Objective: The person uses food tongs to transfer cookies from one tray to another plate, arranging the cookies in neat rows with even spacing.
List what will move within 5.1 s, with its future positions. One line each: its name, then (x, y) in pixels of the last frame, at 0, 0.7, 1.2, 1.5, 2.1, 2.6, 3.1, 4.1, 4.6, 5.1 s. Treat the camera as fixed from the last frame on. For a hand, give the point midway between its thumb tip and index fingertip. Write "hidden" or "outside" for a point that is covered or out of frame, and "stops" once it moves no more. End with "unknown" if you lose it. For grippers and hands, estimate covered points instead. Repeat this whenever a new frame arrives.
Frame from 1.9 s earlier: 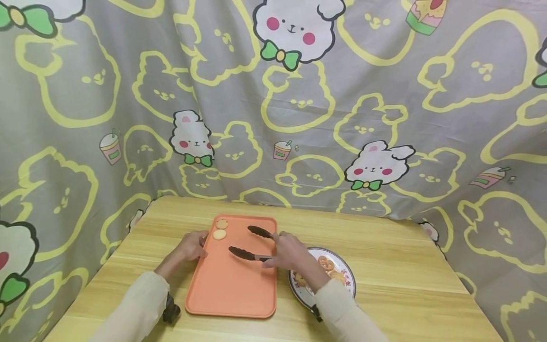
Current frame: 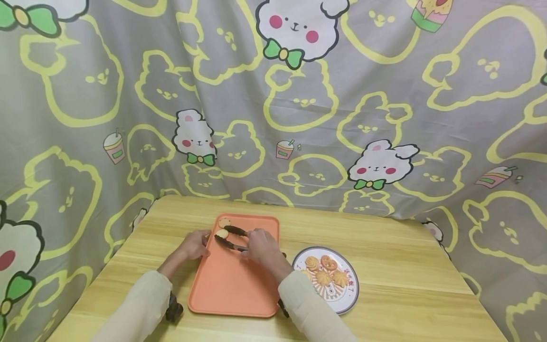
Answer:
black-tipped metal tongs: (241, 241) (248, 243) (248, 242) (252, 242) (286, 245) (315, 259) (342, 281) (355, 303) (341, 279) (304, 255)
pale round cookie: (222, 234) (228, 235) (228, 235) (230, 234) (260, 235) (285, 248) (309, 268) (317, 292) stops
right hand: (244, 250) (253, 257) (252, 252) (255, 252) (289, 252) (321, 267) (352, 288) (360, 310) (346, 286) (309, 261)

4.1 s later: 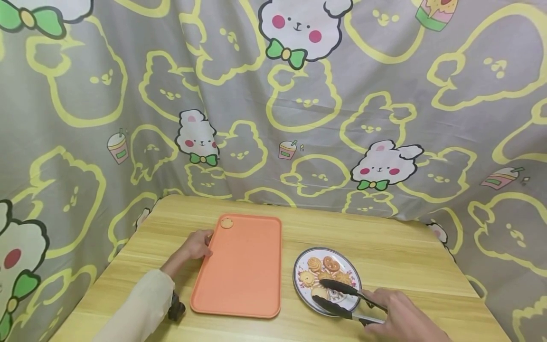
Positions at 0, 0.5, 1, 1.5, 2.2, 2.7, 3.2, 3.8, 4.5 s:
black-tipped metal tongs: (357, 305) (344, 280) (306, 256) (279, 238) (255, 235) (245, 233) (247, 232) (250, 233) (282, 238)
golden round cookie: (227, 223) (227, 223) (227, 223) (227, 223) (227, 223) (227, 223) (228, 221) (230, 223) (257, 228)
right hand: (363, 312) (348, 287) (311, 262) (279, 243) (253, 249) (246, 247) (248, 246) (252, 247) (286, 249)

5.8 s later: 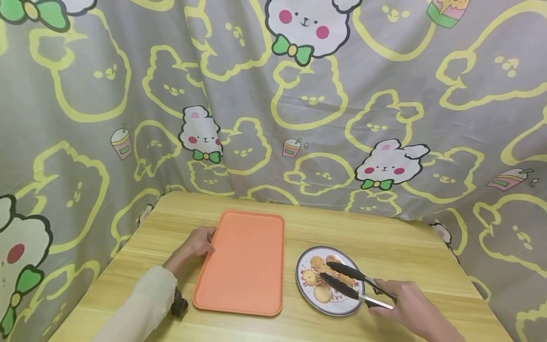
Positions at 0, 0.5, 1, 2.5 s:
black-tipped metal tongs: (362, 287) (380, 307) (381, 308) (376, 258)
golden round cookie: (327, 271) (341, 288) (341, 292) (340, 295)
right hand: (373, 300) (392, 318) (394, 317) (373, 273)

